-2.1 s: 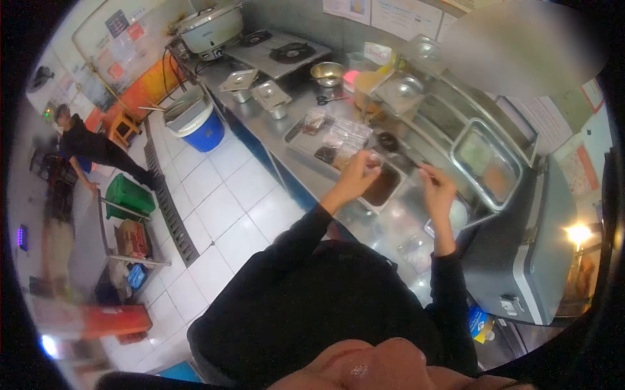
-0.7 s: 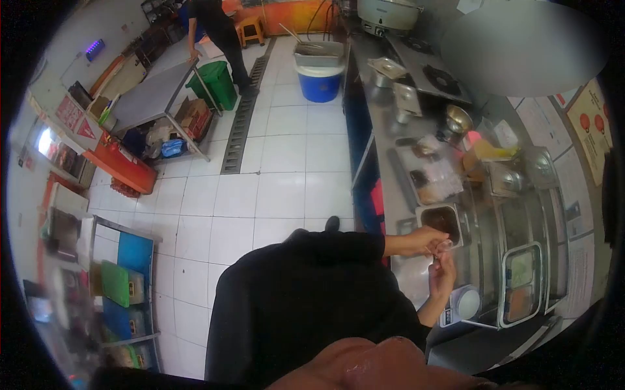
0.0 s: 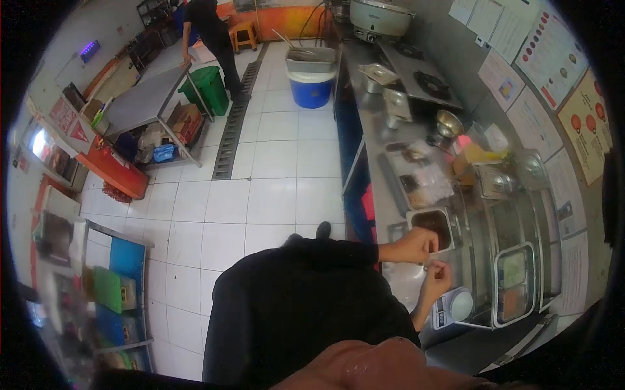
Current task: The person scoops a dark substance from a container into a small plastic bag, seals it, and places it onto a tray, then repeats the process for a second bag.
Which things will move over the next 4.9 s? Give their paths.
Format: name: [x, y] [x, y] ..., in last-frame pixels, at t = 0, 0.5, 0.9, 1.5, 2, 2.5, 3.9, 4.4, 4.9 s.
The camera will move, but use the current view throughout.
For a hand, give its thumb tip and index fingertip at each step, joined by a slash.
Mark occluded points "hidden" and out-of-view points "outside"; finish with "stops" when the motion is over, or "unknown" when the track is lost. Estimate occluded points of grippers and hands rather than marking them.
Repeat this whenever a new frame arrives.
small clear plastic bag: [428, 263] [419, 269] [432, 265] [427, 260] [425, 263] [426, 264] [391, 154] [411, 143] [411, 150]
left hand: [427, 255]/[433, 250] [432, 267]/[432, 256] [434, 253]/[432, 252] [432, 254]/[431, 252] [435, 258]/[433, 254] [436, 260]/[434, 257] [387, 145]/[387, 137] [310, 181]/[300, 187] [281, 175]/[273, 175]
right hand: [430, 264]/[433, 265] [427, 267]/[427, 265] [440, 267]/[441, 265] [438, 257]/[434, 258] [437, 259]/[435, 259] [438, 263]/[436, 262] [403, 147]/[404, 148] [417, 143]/[415, 142] [417, 144]/[421, 139]

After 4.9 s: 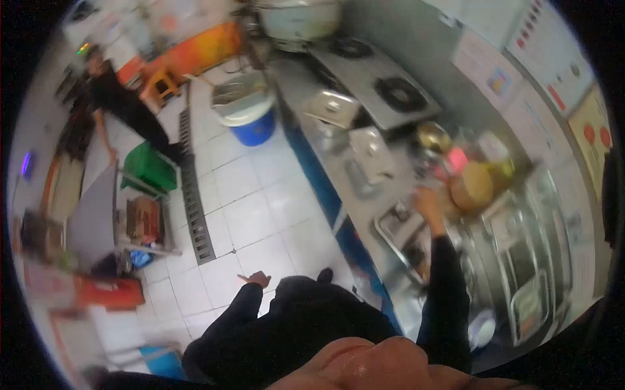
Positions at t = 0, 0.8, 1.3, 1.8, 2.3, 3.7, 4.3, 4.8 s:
small clear plastic bag: hidden hidden hidden hidden hidden [447, 355] [462, 352] [444, 366]
left hand: [271, 277]/[262, 277] [261, 247]/[257, 246] [268, 306]/[268, 306] [264, 281]/[260, 282] [253, 272]/[255, 273] [396, 324]/[401, 325] [452, 354]/[453, 351] [440, 376]/[430, 373]
right hand: [411, 198]/[413, 187] [422, 34]/[421, 41] [389, 24]/[388, 34] outside outside [448, 357]/[448, 358] [469, 363]/[467, 358] [442, 371]/[443, 368]

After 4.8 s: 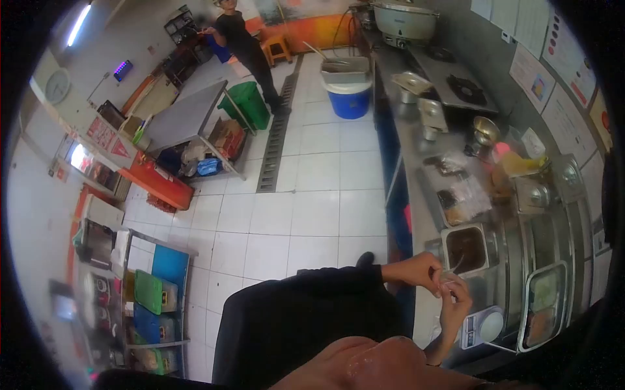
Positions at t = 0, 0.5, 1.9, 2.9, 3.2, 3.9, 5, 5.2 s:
small clear plastic bag: [446, 279] [441, 281] [450, 281] [443, 285] [439, 281] [444, 273] [466, 235] [458, 216]
left hand: [439, 293]/[430, 283] [431, 284]/[425, 279] [438, 282]/[440, 279] [441, 278]/[437, 283] [435, 266]/[430, 274] [440, 272]/[439, 267] [465, 227]/[464, 227] [458, 212]/[462, 209]
right hand: [443, 286]/[445, 287] [442, 285]/[444, 287] [442, 284]/[443, 287] [452, 287]/[449, 289] [451, 284]/[447, 283] [450, 276]/[452, 277] [478, 239]/[481, 239] [463, 223]/[464, 226]

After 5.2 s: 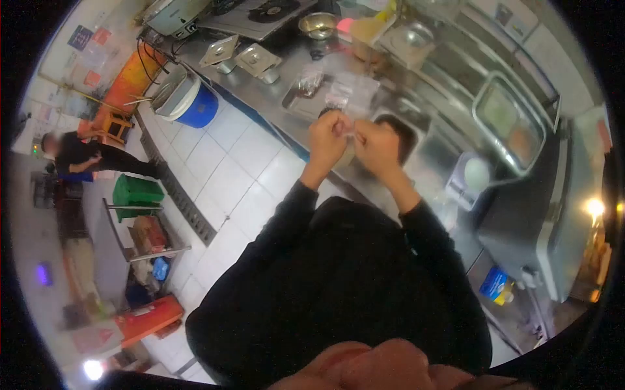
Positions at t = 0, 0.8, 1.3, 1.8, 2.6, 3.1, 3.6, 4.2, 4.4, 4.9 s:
small metal ladle: hidden hidden hidden hidden hidden [394, 167] [391, 148] [401, 140] [399, 141] [387, 144]
small clear plastic bag: [348, 135] [239, 139] [241, 145] [267, 137] [301, 152] [320, 160] [321, 171] [320, 168] stops
left hand: [345, 130]/[346, 125] [242, 133]/[236, 127] [250, 144]/[242, 138] [279, 156]/[267, 137] [313, 169]/[305, 152] [332, 162]/[319, 150] [341, 172]/[322, 161] [333, 168]/[322, 160] stops
right hand: [358, 137]/[362, 138] [160, 120]/[138, 80] [211, 133]/[204, 98] [270, 144]/[262, 127] [304, 159]/[294, 136] [404, 181]/[411, 165] [405, 149]/[403, 146] [421, 138]/[417, 136] [411, 142]/[409, 138] [400, 144]/[398, 138]

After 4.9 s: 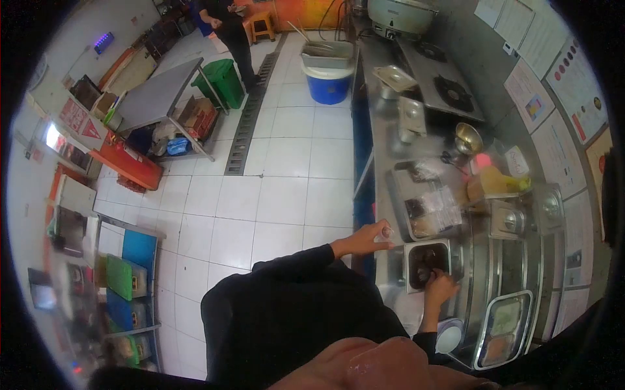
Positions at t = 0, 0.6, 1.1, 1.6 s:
small clear plastic bag: [383, 235] [383, 236] [381, 234] [397, 233]
left hand: [392, 247]/[388, 233] [390, 246]/[389, 234] [387, 244]/[387, 233] [399, 244]/[403, 232]
right hand: [434, 275]/[437, 270] [427, 276]/[430, 274] [430, 278]/[433, 278] [436, 289]/[438, 287]

